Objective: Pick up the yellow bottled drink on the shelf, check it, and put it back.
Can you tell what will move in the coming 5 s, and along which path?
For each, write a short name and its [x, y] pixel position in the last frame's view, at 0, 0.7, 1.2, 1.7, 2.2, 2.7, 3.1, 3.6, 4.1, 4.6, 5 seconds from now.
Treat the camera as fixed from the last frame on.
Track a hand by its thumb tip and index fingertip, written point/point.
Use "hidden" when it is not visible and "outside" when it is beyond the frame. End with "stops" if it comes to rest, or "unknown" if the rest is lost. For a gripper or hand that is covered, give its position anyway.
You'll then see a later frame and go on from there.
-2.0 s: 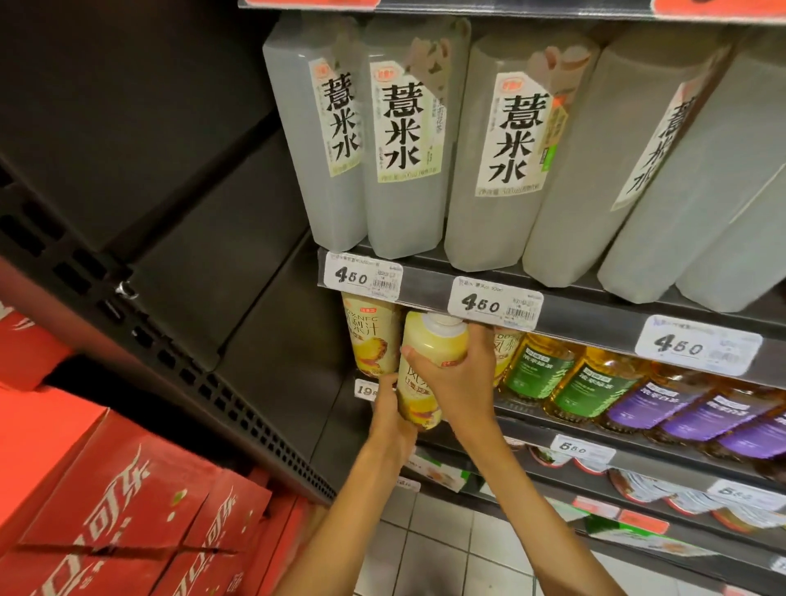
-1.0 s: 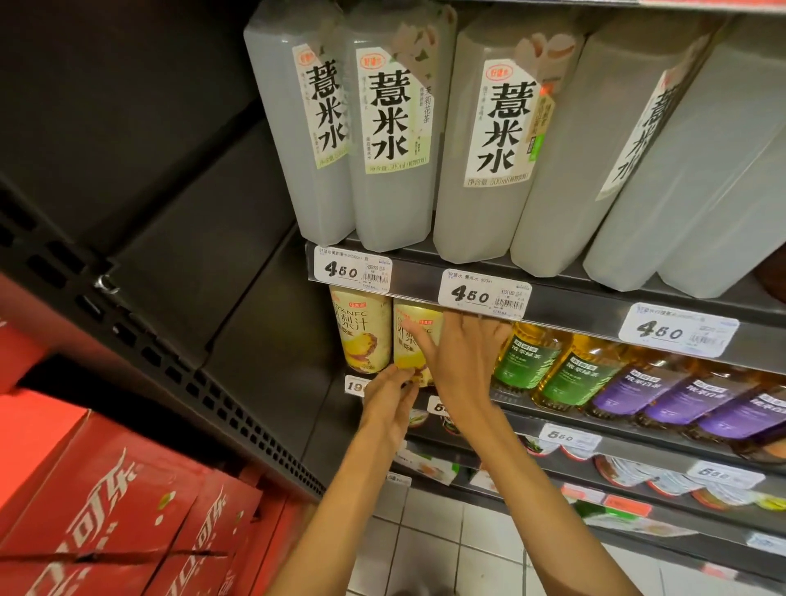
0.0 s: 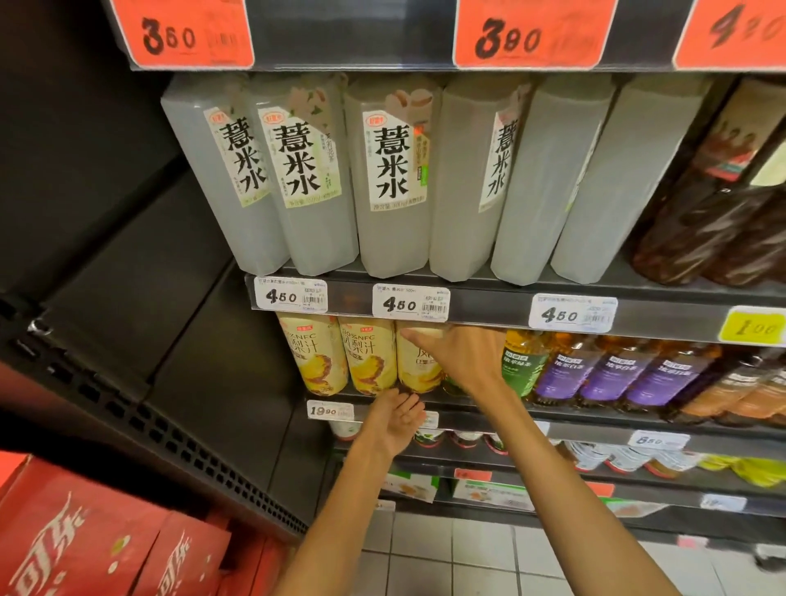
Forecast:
yellow pineapple juice bottle: [420, 358] [422, 443] [477, 528] outside outside outside outside outside outside outside outside
left hand: [401, 393]/[405, 398] [385, 450]/[408, 468] [384, 479]/[428, 479] [433, 499]/[468, 493] [485, 546]/[522, 501] [510, 556]/[523, 495] [447, 496]/[489, 488] [487, 532]/[550, 517] [478, 548]/[527, 527] [449, 480]/[487, 476] [450, 483]/[477, 471]
right hand: [405, 329]/[428, 305] [389, 426]/[440, 373] [474, 384]/[498, 364] [577, 366]/[544, 362] [584, 324]/[505, 317] [549, 326]/[505, 332] [522, 350]/[474, 363] [517, 353]/[475, 366] [527, 363]/[495, 366] [522, 414]/[529, 363] [602, 464]/[551, 349]

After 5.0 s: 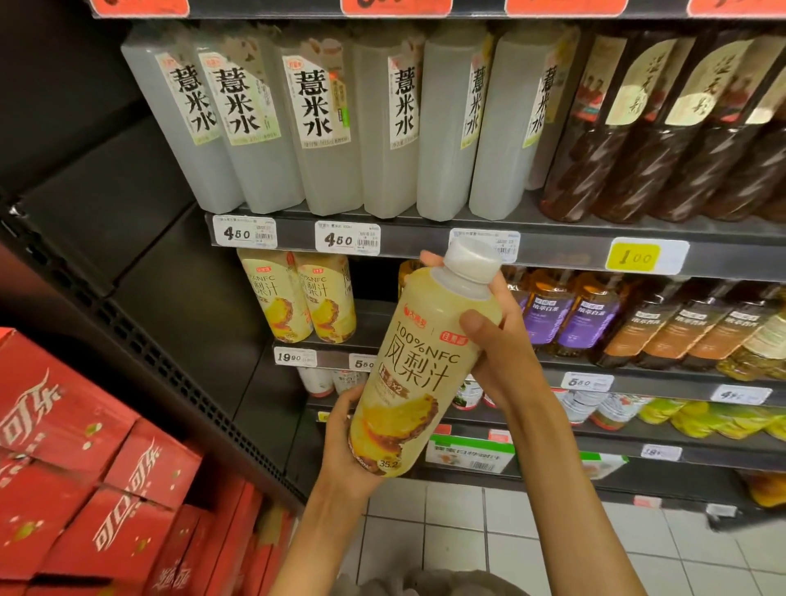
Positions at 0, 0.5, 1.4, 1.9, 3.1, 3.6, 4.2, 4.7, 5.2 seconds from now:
yellow pineapple juice bottle: [421, 362] [420, 349] [391, 347] [399, 358] [405, 377] [421, 389] [407, 383] [402, 348] [417, 352]
left hand: [376, 388]/[402, 382] [372, 359]/[408, 357] [341, 333]/[360, 339] [354, 344]/[383, 363] [370, 354]/[421, 364] [377, 368]/[423, 382] [361, 372]/[411, 389] [367, 368]/[406, 370] [363, 353]/[393, 352]
right hand: [444, 315]/[442, 257] [449, 257]/[453, 242] [343, 374]/[395, 256] [366, 361]/[402, 236] [428, 229]/[423, 237] [459, 284]/[423, 295] [459, 266]/[452, 266] [372, 345]/[429, 231] [399, 385]/[430, 262]

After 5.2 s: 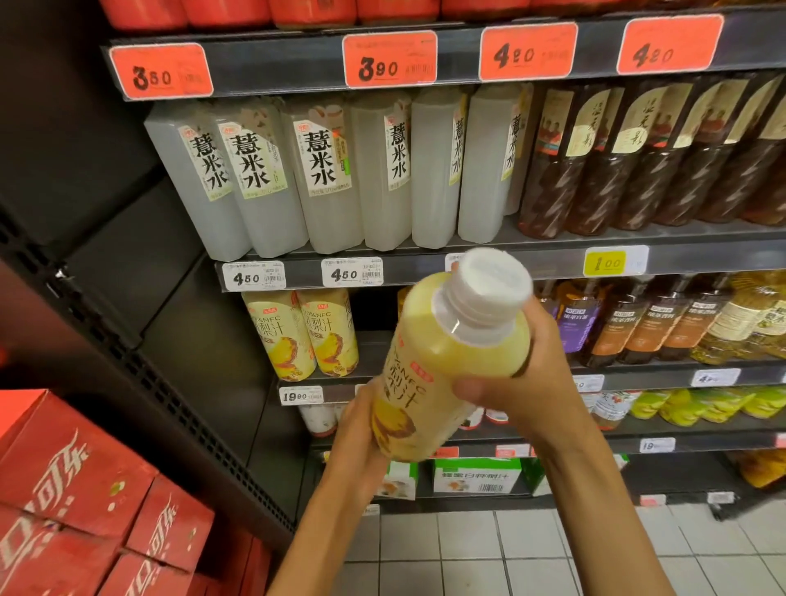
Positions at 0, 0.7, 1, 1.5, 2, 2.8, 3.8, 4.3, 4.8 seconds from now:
yellow pineapple juice bottle: [442, 362] [443, 387] [440, 365] [446, 370] [446, 384] [413, 415] [373, 331] stops
left hand: [384, 374]/[412, 370] [426, 420]/[453, 398] [446, 411]/[441, 375] [407, 367]/[448, 372] [422, 389]/[460, 388] [401, 434]/[420, 431] [390, 368]/[360, 345] [389, 367]/[362, 348] [396, 369]/[362, 354]
right hand: [444, 386]/[453, 279] [469, 280]/[433, 273] [441, 279]/[454, 252] [462, 259]/[447, 254] [489, 262]/[442, 271] [393, 352]/[401, 344] [353, 319]/[364, 290] [366, 328]/[387, 284] [366, 328]/[387, 301]

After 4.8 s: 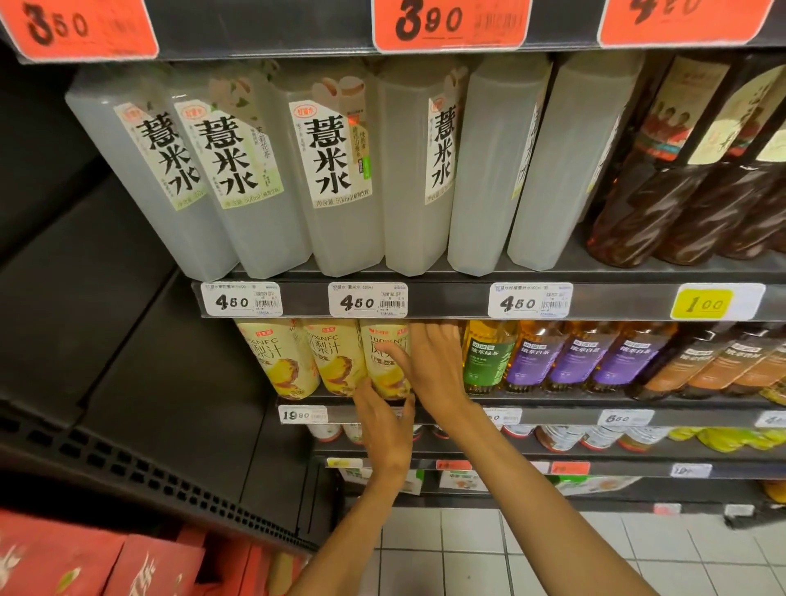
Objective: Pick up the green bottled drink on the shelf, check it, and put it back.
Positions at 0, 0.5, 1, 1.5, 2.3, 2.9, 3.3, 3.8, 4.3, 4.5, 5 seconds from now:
green-label tea bottle: [440, 356] [440, 356] [437, 358] [446, 362] [450, 381] [504, 508] [490, 540] [519, 582] outside outside outside
left hand: [413, 396]/[374, 375] [405, 401]/[384, 375] [417, 402]/[405, 371] [443, 407]/[423, 373] [452, 400]/[414, 369] [469, 463]/[500, 473] [427, 462]/[477, 473] [453, 496]/[507, 504] [468, 523]/outside [455, 497]/[508, 515] [453, 512]/[518, 562]
right hand: [380, 353]/[406, 319] [447, 330]/[453, 346] [446, 323]/[446, 344] [425, 322]/[450, 348] [433, 335]/[439, 321] [493, 355]/[460, 358] [517, 358]/[463, 364] [534, 364]/[505, 379] [557, 370]/[512, 384] [542, 367]/[508, 380] [526, 383]/[492, 373]

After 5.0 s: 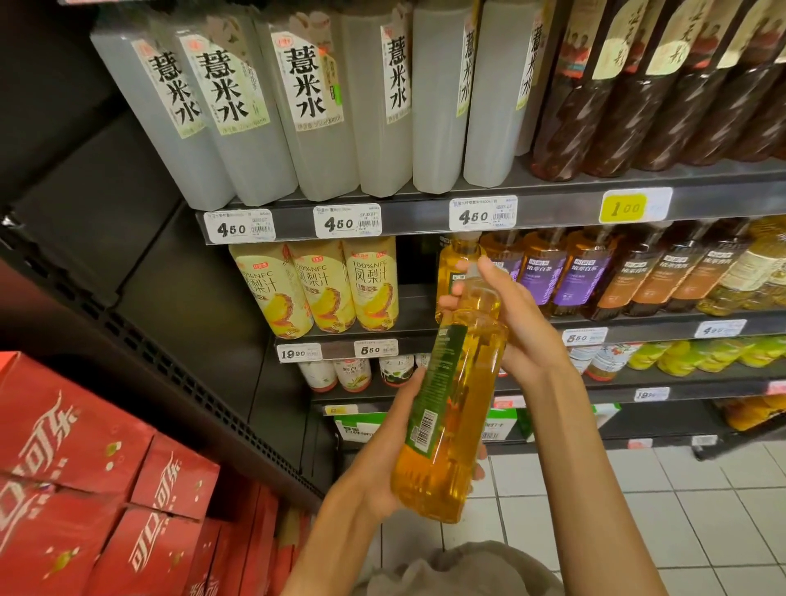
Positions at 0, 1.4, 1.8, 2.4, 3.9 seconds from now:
green-label tea bottle: [452, 393] [463, 380] [459, 371] [457, 353] [482, 366]
left hand: [423, 370]/[477, 410] [441, 364]/[478, 387] [432, 365]/[462, 374] [435, 355]/[466, 358] [462, 389]/[449, 344]
right hand: [473, 260]/[450, 264] [488, 246]/[458, 252] [494, 253]/[466, 260] [495, 236]/[465, 244] [517, 236]/[499, 262]

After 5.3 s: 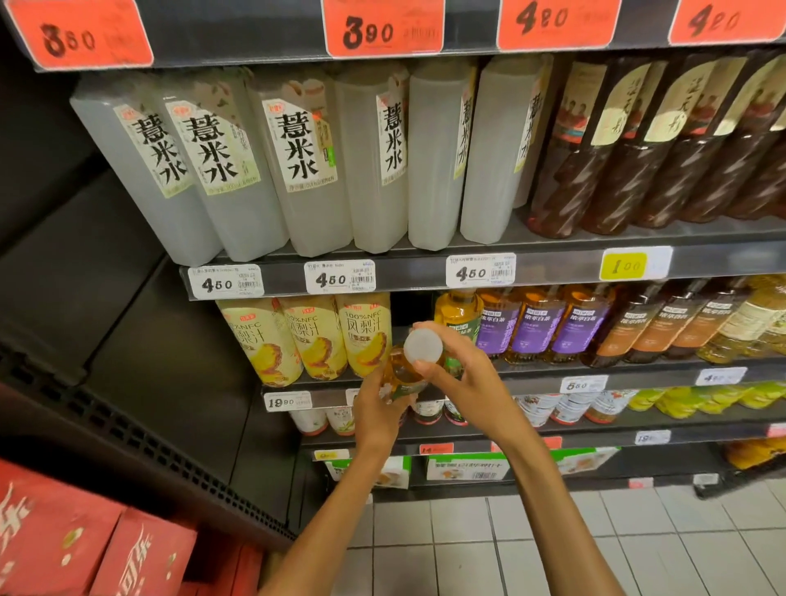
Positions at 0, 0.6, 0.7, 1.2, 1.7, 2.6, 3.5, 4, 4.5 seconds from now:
green-label tea bottle: [409, 366] [411, 337] [412, 337] [412, 335] [414, 333] [419, 337] stops
green-label tea bottle: [458, 317] [458, 317] [458, 317] [458, 317] [459, 327] [510, 425] [503, 451] [497, 467] [480, 462]
left hand: [413, 390]/[397, 360] [421, 370]/[409, 355] [421, 367]/[410, 356] [420, 359]/[402, 365] [411, 360]/[394, 359] [496, 436]/[512, 426] [449, 425]/[490, 425] [461, 445]/[526, 489] unknown
right hand: [411, 362]/[411, 327] [409, 314]/[422, 296] [412, 318]/[425, 298] [462, 303]/[483, 291] [452, 302]/[467, 288] [535, 298]/[488, 308] [518, 305]/[500, 315] [535, 302]/[495, 317] [520, 313]/[490, 335]

